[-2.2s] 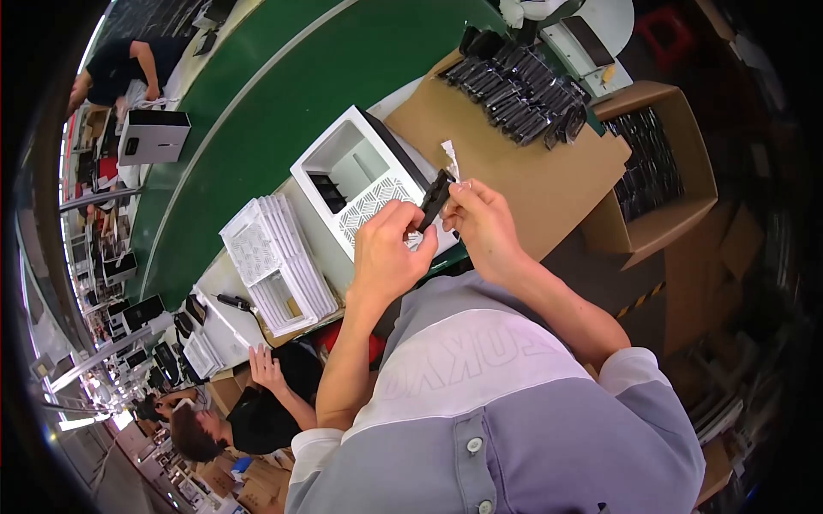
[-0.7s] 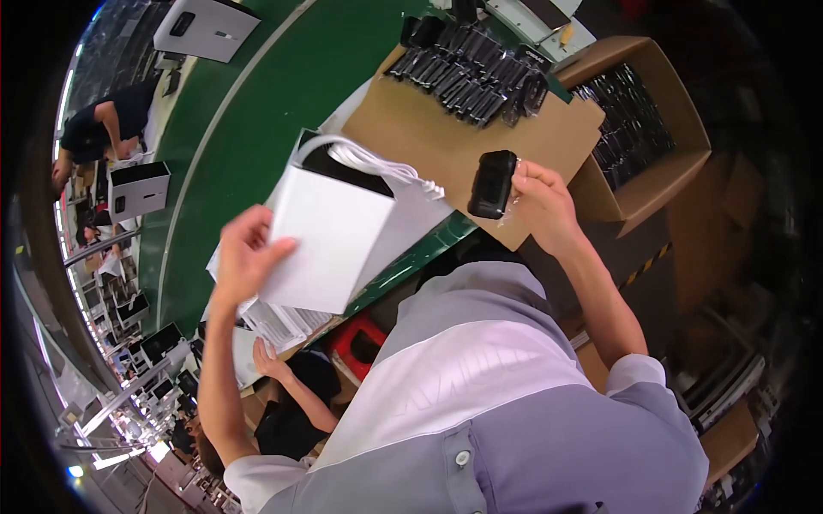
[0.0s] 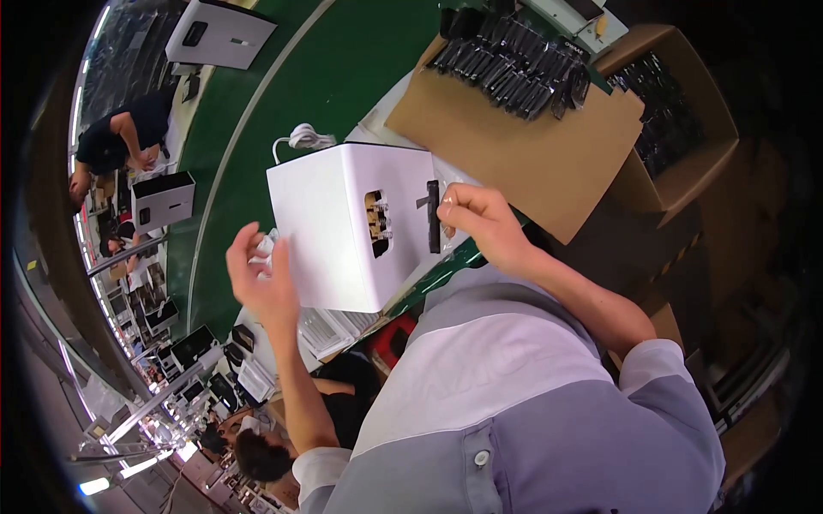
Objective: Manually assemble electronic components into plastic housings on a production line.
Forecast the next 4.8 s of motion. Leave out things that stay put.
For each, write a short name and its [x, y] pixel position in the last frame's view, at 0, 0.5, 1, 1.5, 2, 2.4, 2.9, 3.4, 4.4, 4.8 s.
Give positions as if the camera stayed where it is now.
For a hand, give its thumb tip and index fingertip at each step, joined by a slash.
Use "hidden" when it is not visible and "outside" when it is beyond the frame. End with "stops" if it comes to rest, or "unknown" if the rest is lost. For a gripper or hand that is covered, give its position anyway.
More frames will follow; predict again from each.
black control panel with clear film: [433, 216] [444, 204] [452, 217] [446, 242] [443, 263] [454, 253] [453, 245] [446, 225] [440, 228] [432, 230]
left hand: [276, 240]/[257, 228] [446, 251]/[437, 235] [425, 250]/[421, 230] [402, 259]/[409, 244] [401, 265]/[415, 253] [413, 271]/[428, 254] [432, 254]/[435, 246] [435, 236]/[431, 230] [403, 262]/[388, 229] [289, 229]/[292, 225]
right hand: [441, 210]/[450, 228] [464, 218]/[472, 234] [487, 193]/[475, 156] [475, 203]/[469, 171] [480, 244]/[460, 237] [464, 234]/[465, 212] [475, 225]/[470, 189] [469, 227]/[482, 230] [446, 239]/[452, 240] [441, 231]/[451, 239]

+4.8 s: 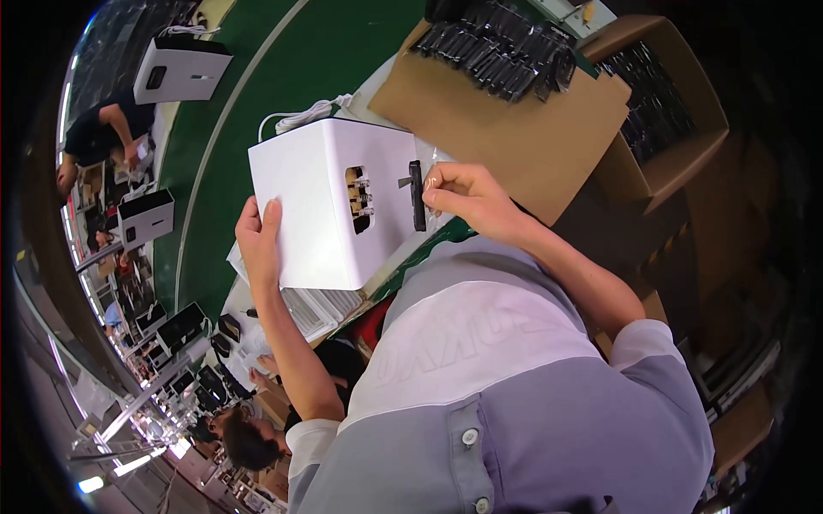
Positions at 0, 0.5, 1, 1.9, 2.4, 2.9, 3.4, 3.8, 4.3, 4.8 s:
white appliance housing with grille and cord: [332, 203] [329, 205] [331, 204] [326, 196] [318, 182] [322, 180] [332, 176] [332, 183] [338, 183] [330, 192]
black control panel with clear film: [417, 195] [383, 183] [353, 150] [334, 139] [334, 141] [344, 139] [363, 153] [362, 159] [374, 168] [338, 171]
left hand: [275, 198]/[278, 196] [273, 207]/[283, 215] [274, 172]/[272, 164] [274, 172]/[272, 164] [280, 160]/[274, 149] [279, 158]/[278, 150] [280, 154]/[279, 146] [275, 157]/[275, 150] [280, 154]/[280, 146] [309, 210]/[317, 224]
right hand: [425, 196]/[435, 204] [405, 191]/[413, 196] [380, 188]/[392, 191] [372, 191]/[386, 189] [361, 180]/[388, 176] [383, 203]/[393, 197] [463, 140]/[462, 127] [392, 192]/[383, 202] [395, 149]/[376, 155] [477, 155]/[476, 151]

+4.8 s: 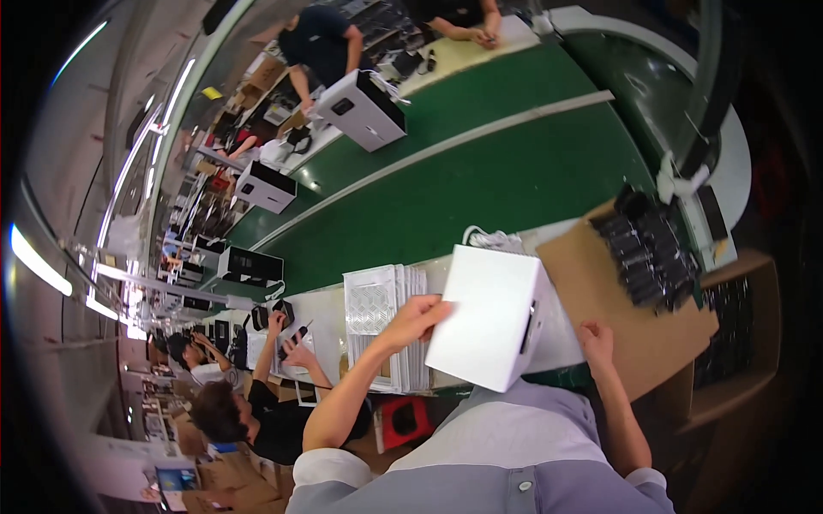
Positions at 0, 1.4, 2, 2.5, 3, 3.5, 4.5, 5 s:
white appliance housing with grille and cord: [486, 315] [509, 47] [467, 57] [459, 24] stops
black control panel with clear film: [529, 328] hidden hidden hidden [495, 14] stops
left hand: [451, 308]/[447, 320] [477, 14]/[475, 22] [422, 26]/[424, 34] [499, 290]/[486, 272] unknown
right hand: [576, 332]/[576, 329] [558, 292]/[571, 271] [556, 299]/[569, 275] [566, 289]/[579, 264] [573, 282]/[583, 260] stops

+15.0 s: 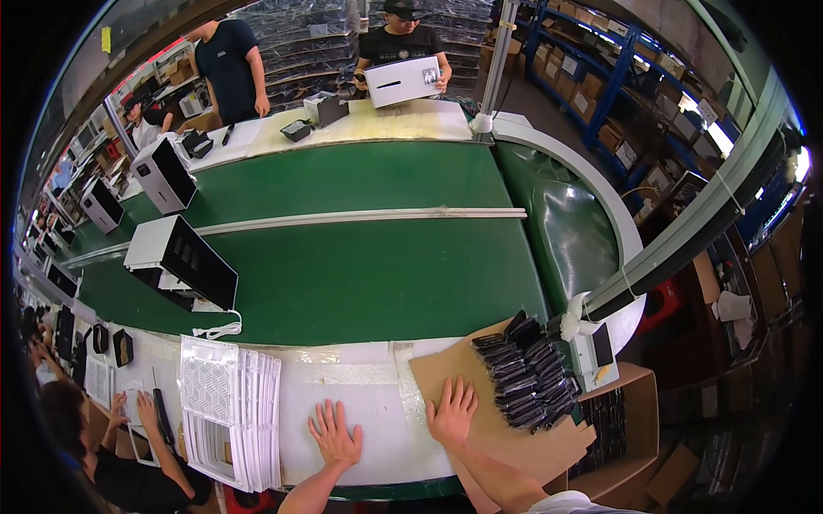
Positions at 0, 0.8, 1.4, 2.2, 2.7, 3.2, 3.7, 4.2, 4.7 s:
open-backed black and white housing with cord: [181, 263] [181, 263] [181, 263] [181, 263] [181, 263] [218, 252] [279, 210] [339, 402] [355, 417]

